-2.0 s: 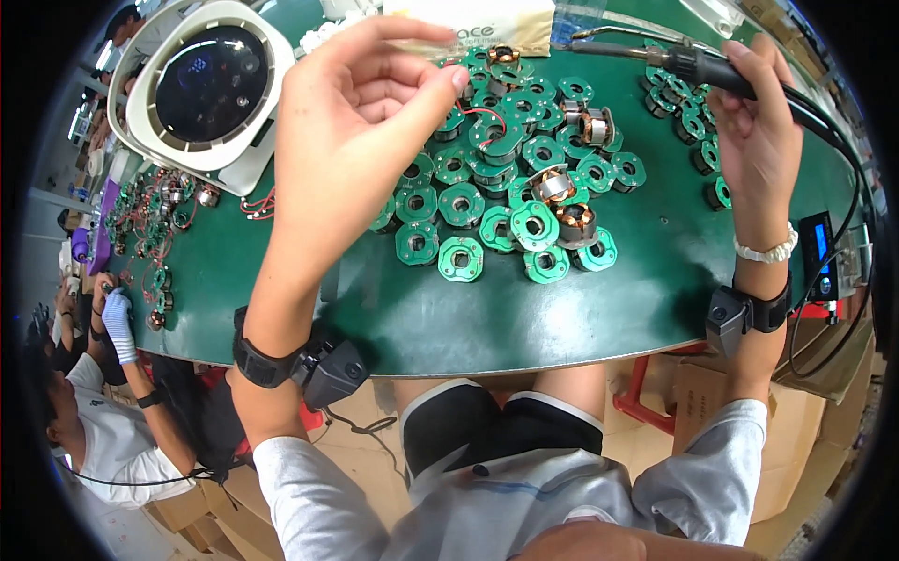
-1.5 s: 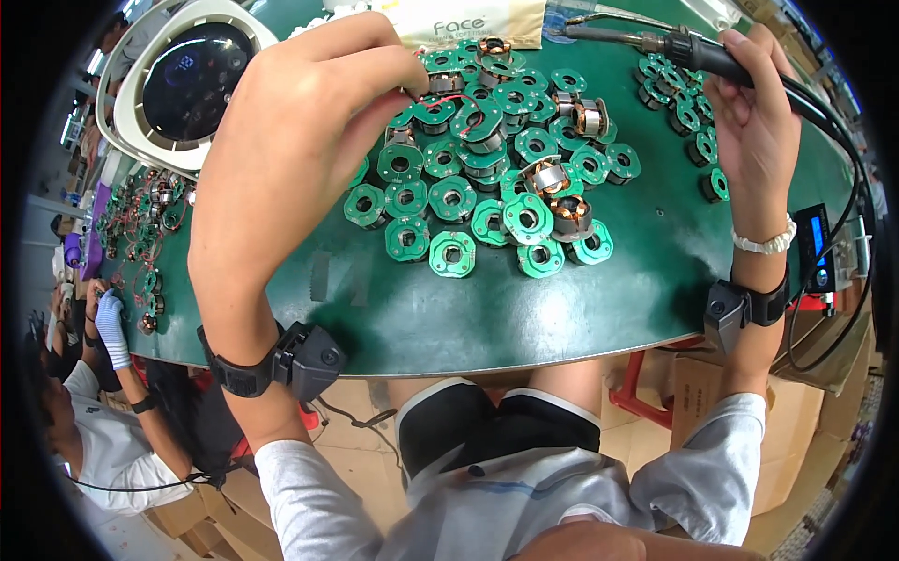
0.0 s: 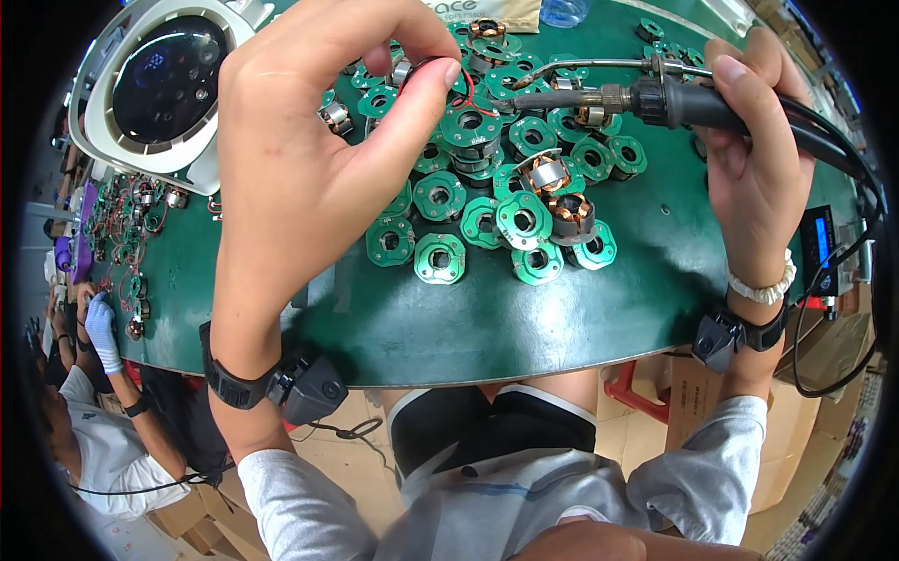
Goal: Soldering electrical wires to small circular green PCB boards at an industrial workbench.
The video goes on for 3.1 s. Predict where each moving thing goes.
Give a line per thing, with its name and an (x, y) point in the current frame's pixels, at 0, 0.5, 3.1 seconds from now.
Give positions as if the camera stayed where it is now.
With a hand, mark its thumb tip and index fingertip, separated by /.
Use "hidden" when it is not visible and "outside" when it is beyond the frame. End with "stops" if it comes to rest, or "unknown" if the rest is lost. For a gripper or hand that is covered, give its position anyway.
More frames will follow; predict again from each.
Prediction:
black soldering iron: (680, 102) (675, 104) (639, 80)
red and black lead wire: (468, 87) (470, 89) (423, 76)
left hand: (442, 67)/(445, 59) (445, 73)/(447, 60) (404, 67)/(412, 52)
right hand: (725, 62)/(757, 108) (722, 67)/(752, 108) (681, 34)/(717, 77)

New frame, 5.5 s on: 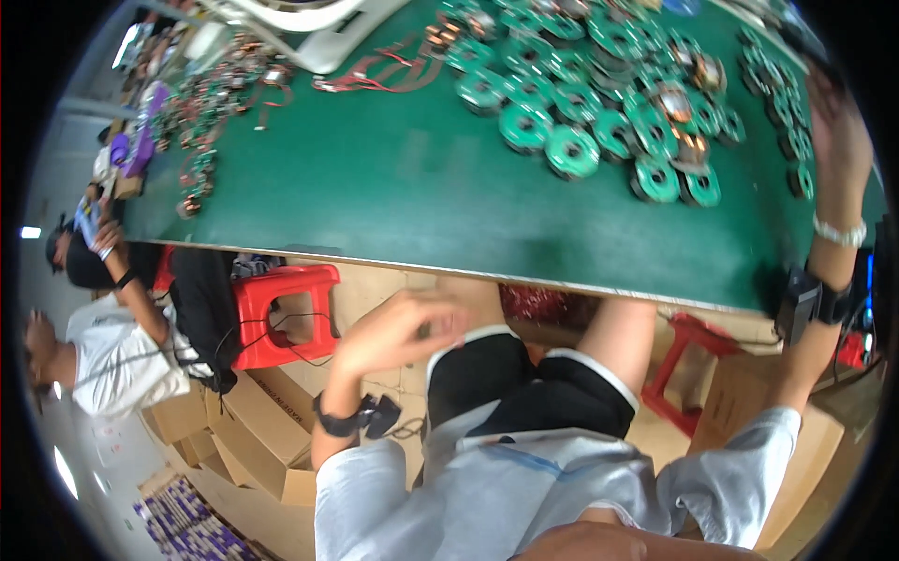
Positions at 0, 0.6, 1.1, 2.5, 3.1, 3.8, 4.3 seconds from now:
left hand: (459, 349)/(466, 320) (282, 119)/(280, 117) (358, 31)/(365, 17) (258, 99)/(255, 88) (262, 93)/(260, 92) (236, 78)/(243, 83) (300, 57)/(283, 68)

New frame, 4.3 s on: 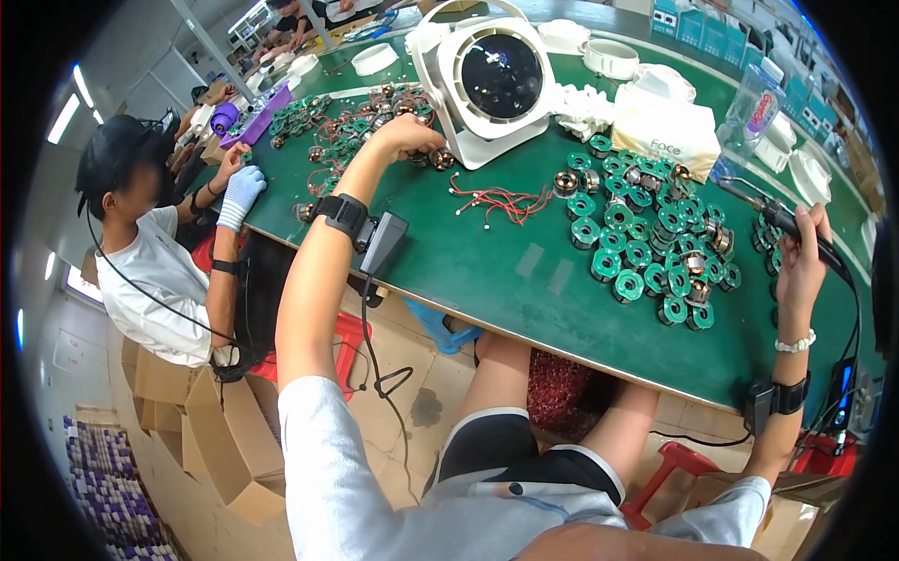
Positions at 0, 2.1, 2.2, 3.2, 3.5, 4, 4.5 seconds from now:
black soldering iron: (784, 219) (810, 209) (811, 208) (826, 217) (835, 218) (833, 215) (780, 233)
motor stator with round green PCB: (441, 158) (738, 188) (729, 188) (702, 215) (703, 214) (704, 214) (685, 211)
red and black lead wire: hidden (730, 147) (725, 145) (700, 188) (727, 186) (696, 190) (672, 191)
left hand: (446, 143)/(430, 145) (727, 138)/(726, 132) (721, 134)/(718, 130) (652, 137)/(643, 107) (691, 208)/(709, 206) (699, 182)/(689, 173) (675, 183)/(662, 175)
right hand: (798, 208)/(806, 235) (829, 206)/(830, 237) (831, 206)/(831, 238) (848, 218)/(843, 207) (857, 227)/(852, 221) (856, 222)/(851, 225) (803, 214)/(812, 241)

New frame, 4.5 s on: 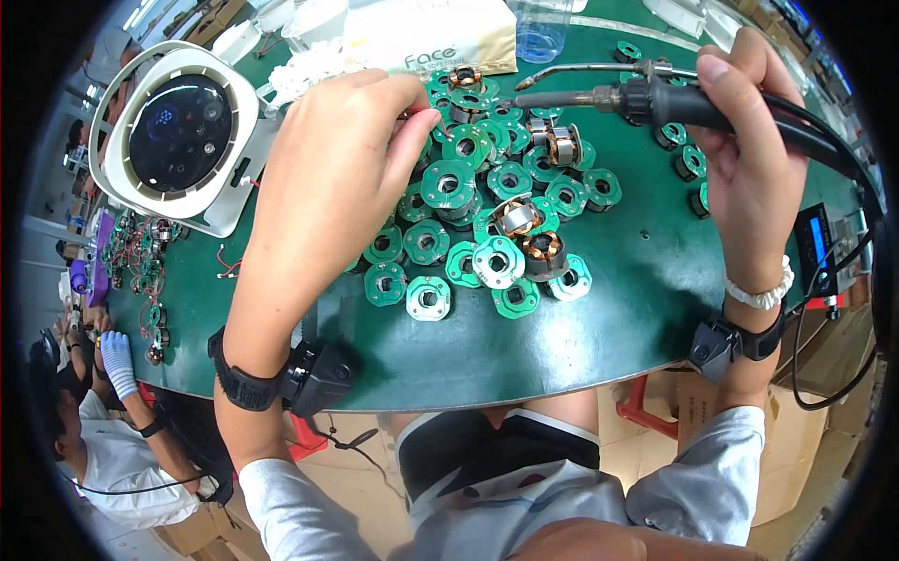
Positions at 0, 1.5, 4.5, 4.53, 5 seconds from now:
black soldering iron: (669, 102) (636, 124) (635, 136) (635, 136) (705, 101)
motor stator with round green PCB: (468, 146) (505, 143) stops
red and black lead wire: (435, 125) (463, 116) (463, 126) (464, 126) (465, 117)
left hand: (432, 112)/(406, 112) (446, 121)/(429, 130) (441, 119)/(419, 128) (441, 119)/(419, 128) (442, 94)/(417, 102)
right hand: (707, 57)/(740, 101) (671, 77)/(712, 122) (670, 93)/(719, 139) (671, 93)/(720, 139) (750, 74)/(770, 119)

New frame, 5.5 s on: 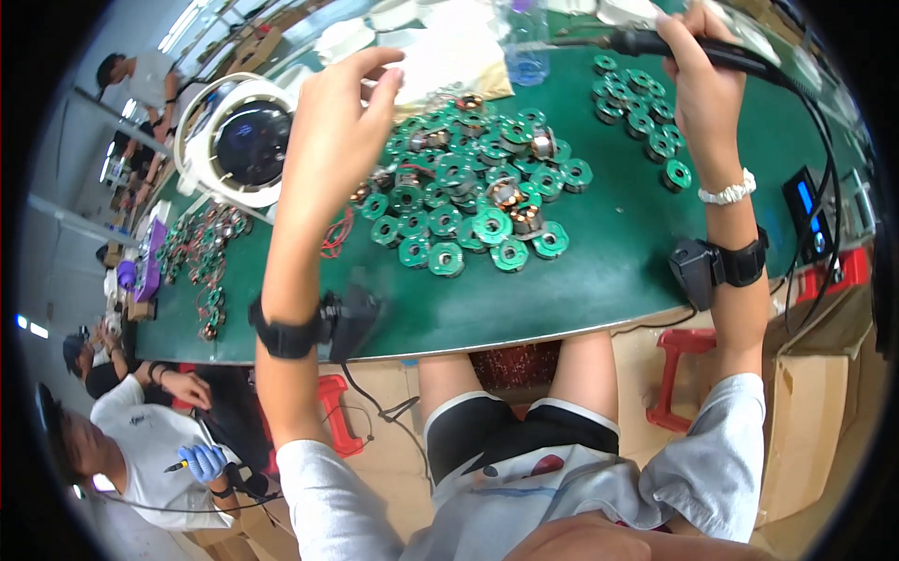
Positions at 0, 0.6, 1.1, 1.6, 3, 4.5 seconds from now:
black soldering iron: (646, 42) (652, 43) (665, 47) (660, 49) (620, 67) (535, 133)
left hand: (411, 76)/(419, 58) outside outside/(657, 547) (506, 485)/(623, 439) (423, 132)/(410, 132) (431, 116)/(431, 125)
right hand: (676, 30)/(689, 55) (666, 22)/(688, 48) (676, 25)/(698, 52) (671, 24)/(692, 55) (630, 36)/(661, 68) (543, 107)/(577, 130)

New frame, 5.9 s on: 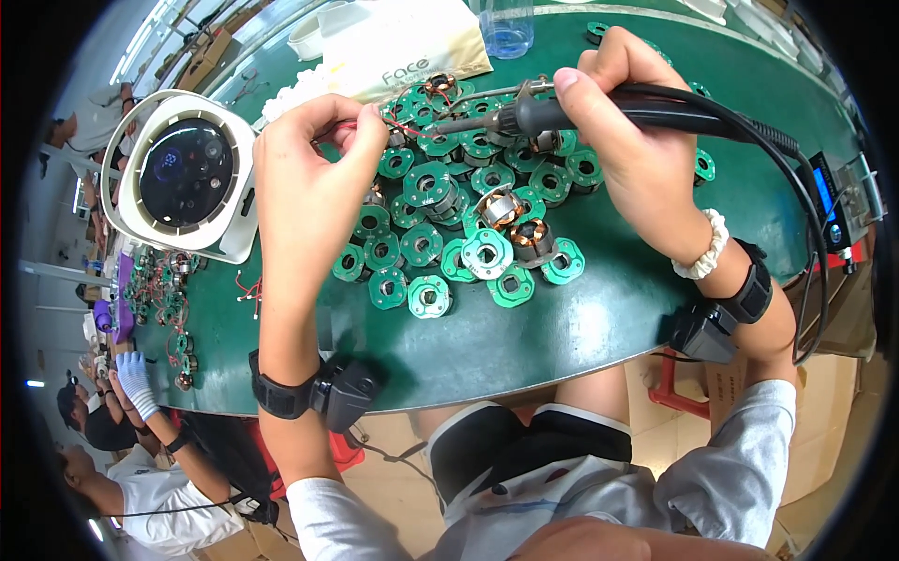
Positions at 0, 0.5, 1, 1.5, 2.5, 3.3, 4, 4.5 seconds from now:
black soldering iron: (542, 115) (537, 122) (525, 127) (558, 93) (645, 19) (644, 39) (653, 54) (651, 66)
red and black lead wire: (393, 123) (374, 126) (374, 124) (357, 121) hidden hidden hidden hidden
left hand: (373, 112)/(368, 130) (357, 115)/(350, 135) (363, 116)/(351, 138) (355, 113)/(346, 129) (221, 344)/(222, 336) (159, 257)/(170, 259) (154, 244)/(164, 247) (168, 200)/(171, 217)
right hand: (553, 80)/(606, 112) (550, 84)/(603, 116) (537, 91)/(581, 121) (582, 54)/(627, 98) outside/(694, 37) (669, 18)/(689, 49) (679, 37)/(691, 59) (667, 47)/(666, 47)

